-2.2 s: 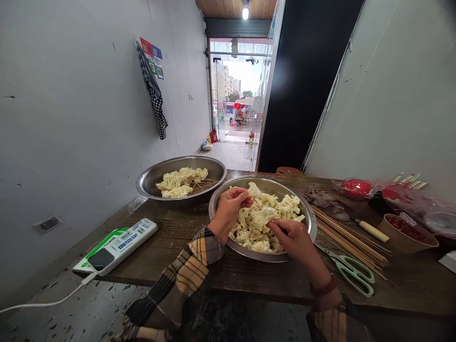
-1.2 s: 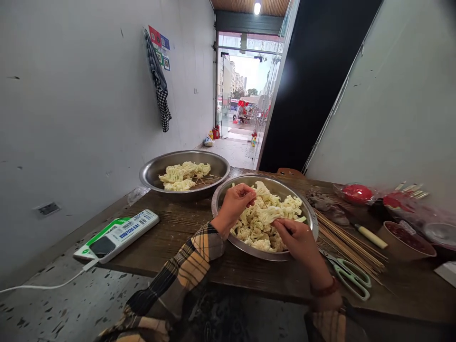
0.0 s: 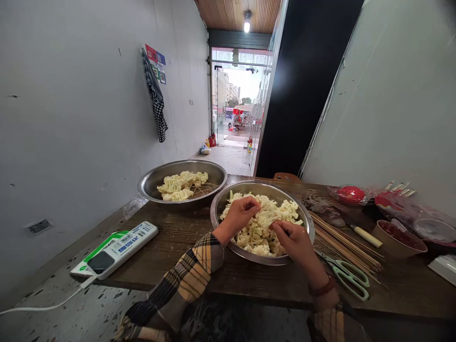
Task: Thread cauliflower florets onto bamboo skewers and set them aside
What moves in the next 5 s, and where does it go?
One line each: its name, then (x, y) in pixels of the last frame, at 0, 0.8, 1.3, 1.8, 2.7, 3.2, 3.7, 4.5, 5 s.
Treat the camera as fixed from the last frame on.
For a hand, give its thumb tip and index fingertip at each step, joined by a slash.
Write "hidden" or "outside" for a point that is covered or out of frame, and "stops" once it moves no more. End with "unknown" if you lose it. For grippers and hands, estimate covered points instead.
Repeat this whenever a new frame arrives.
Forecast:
bamboo skewer with cauliflower florets: (267, 218) (269, 214) (264, 214) (261, 214) (267, 211) (269, 210) (272, 211) (298, 207) (298, 207)
small cauliflower floret: (261, 203) (265, 201) (260, 202) (258, 200) (265, 198) (268, 198) (270, 199) (300, 193) (301, 193)
left hand: (262, 208)/(259, 211) (265, 201)/(266, 212) (257, 200)/(259, 207) (255, 199)/(256, 207) (266, 201)/(264, 206) (268, 202)/(266, 206) (271, 202)/(269, 206) (250, 209)/(254, 209) (246, 214)/(250, 212)
right hand: (273, 224)/(270, 235) (273, 225)/(271, 232) (270, 229)/(268, 231) (269, 230)/(266, 232) (275, 225)/(266, 226) (276, 225)/(267, 228) (277, 223)/(270, 232) (300, 220)/(290, 217) (300, 221)/(290, 217)

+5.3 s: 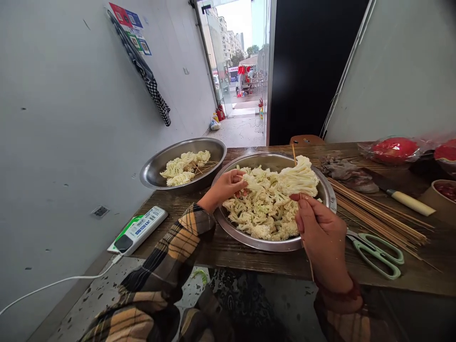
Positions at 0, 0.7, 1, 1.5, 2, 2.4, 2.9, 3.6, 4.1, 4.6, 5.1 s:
bamboo skewer with cauliflower florets: (298, 182) (281, 186) (274, 186) (264, 194) (263, 194) (261, 195) stops
small cauliflower floret: (301, 164) (280, 170) (275, 172) hidden hidden hidden hidden hidden hidden hidden hidden
cauliflower floret with pale green stem: (242, 179) (240, 172) (238, 175) (245, 174) (243, 174) (242, 171) (237, 168) (239, 169) (240, 171) (240, 172) (241, 175)
left hand: (250, 184)/(247, 181) (248, 175)/(247, 166) (240, 172)/(242, 168) (247, 181)/(244, 167) (244, 179)/(241, 169) (240, 176)/(239, 168) (235, 173)/(230, 160) (237, 176)/(232, 162) (233, 172)/(233, 166) (238, 174)/(235, 169) (239, 176)/(237, 173)
right hand: (300, 201)/(289, 196) (287, 203)/(277, 200) (283, 206)/(274, 203) (274, 211)/(267, 208) (270, 211)/(261, 210) (272, 211)/(264, 207) (271, 213)/(263, 211) (271, 212)/(263, 210) (271, 213)/(262, 210) stops

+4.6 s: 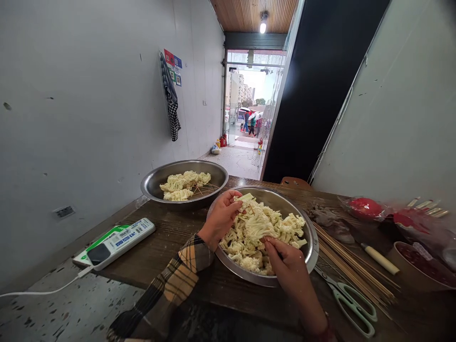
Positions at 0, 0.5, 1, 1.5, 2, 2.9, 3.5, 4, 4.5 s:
bamboo skewer with cauliflower florets: (259, 226) (260, 227) (265, 231) (265, 232) (265, 231) (265, 230) (267, 232) (273, 224) (288, 217)
cauliflower floret with pale green stem: (246, 200) (246, 203) (251, 207) (252, 207) (254, 208) (256, 211) (261, 218) (269, 211) (285, 205)
left hand: (245, 202)/(241, 197) (245, 204)/(243, 200) (249, 207)/(246, 205) (250, 210)/(247, 209) (256, 215)/(250, 213) (254, 208)/(256, 216) (262, 215)/(259, 224) (250, 200)/(258, 206) (254, 207)/(258, 212)
right hand: (267, 243)/(257, 242) (268, 246)/(259, 242) (273, 250)/(264, 246) (273, 252)/(265, 249) (274, 250)/(266, 249) (275, 247)/(266, 247) (276, 249)/(267, 250) (284, 243)/(275, 245) (295, 235)/(285, 237)

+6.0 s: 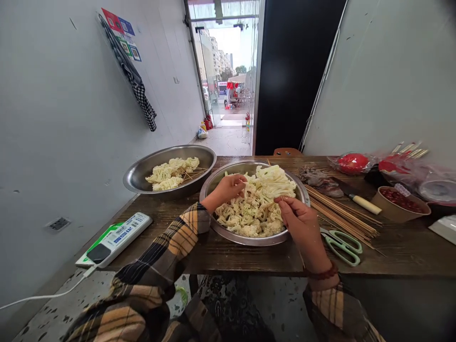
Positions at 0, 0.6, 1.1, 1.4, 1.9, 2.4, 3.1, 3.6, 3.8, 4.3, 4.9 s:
bamboo skewer with cauliflower florets: (274, 185) (253, 199) (252, 200) (251, 199) (251, 199) (250, 200) (251, 200) (251, 200) (252, 201) (250, 200) (254, 194)
white cauliflower floret: hidden (238, 175) (240, 176) (240, 175) (240, 174) (241, 175) (242, 175) (242, 176) (243, 176) (244, 178) (255, 179)
left hand: (248, 186)/(248, 186) (239, 176)/(240, 170) (241, 182)/(241, 168) (240, 181)/(240, 178) (239, 180)/(239, 176) (239, 182)/(238, 179) (238, 182)/(236, 181) (240, 183)/(236, 183) (239, 183)/(238, 183) (238, 185)/(239, 187) (234, 178)/(241, 182)
right hand: (281, 203)/(275, 202) (263, 212)/(260, 219) (263, 212)/(259, 216) (262, 213)/(258, 214) (262, 214)/(257, 214) (263, 214)/(258, 213) (263, 214)/(258, 214) (264, 214)/(259, 214) (265, 215)/(259, 214) (265, 214)/(260, 215) (268, 212)/(263, 213)

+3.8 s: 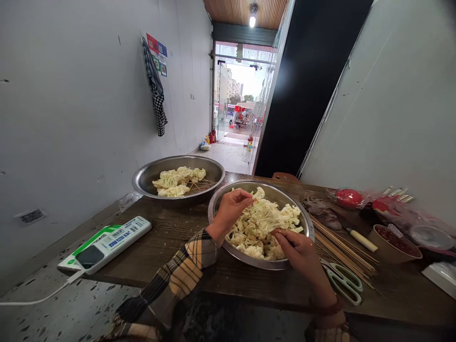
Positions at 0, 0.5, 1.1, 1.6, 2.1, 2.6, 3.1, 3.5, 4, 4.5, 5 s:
bamboo skewer with cauliflower florets: (267, 219) (267, 218) (271, 213) (264, 216) (260, 215) (262, 219) (260, 220) (256, 206) (178, 185) (167, 193) (172, 186)
white cauliflower floret: (259, 194) (259, 195) (268, 198) (259, 199) (255, 197) (256, 201) (255, 202) (250, 194) hidden hidden hidden
left hand: (255, 200)/(252, 199) (253, 201)/(254, 204) (252, 195)/(256, 199) (258, 201)/(257, 204) (254, 198)/(253, 205) (256, 202)/(250, 212) (253, 201)/(250, 210) (230, 198)/(235, 200) (202, 210)/(206, 212) (208, 212)/(214, 214) (206, 211)/(210, 214)
right hand: (276, 235)/(269, 234) (277, 234)/(270, 235) (280, 233)/(272, 233) (273, 234)/(267, 234) (273, 235)/(266, 234) (274, 239)/(270, 237) (272, 240)/(269, 238) (273, 225)/(275, 221) (193, 189)/(195, 191) (177, 190)/(175, 191) (199, 185)/(196, 182)

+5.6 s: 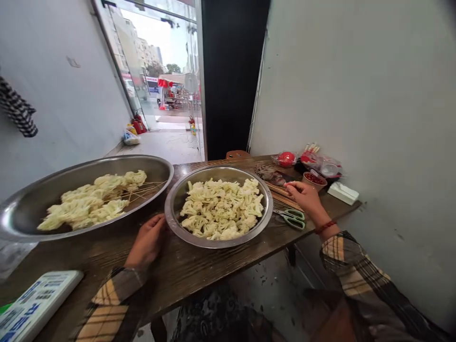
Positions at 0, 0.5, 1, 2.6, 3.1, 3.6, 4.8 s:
bare bamboo skewer: hidden (287, 197) (282, 196) (279, 221) (278, 221) (278, 224) (244, 181)
left hand: (173, 217)/(171, 217) (167, 219)/(168, 219) (174, 209)/(172, 209) (185, 336)/outside unknown
right hand: (287, 187)/(283, 188) (276, 204)/(273, 204) (274, 200)/(274, 201) (278, 214)/(274, 219) (277, 215)/(274, 219) (278, 216)/(275, 220) (238, 173)/(237, 171)

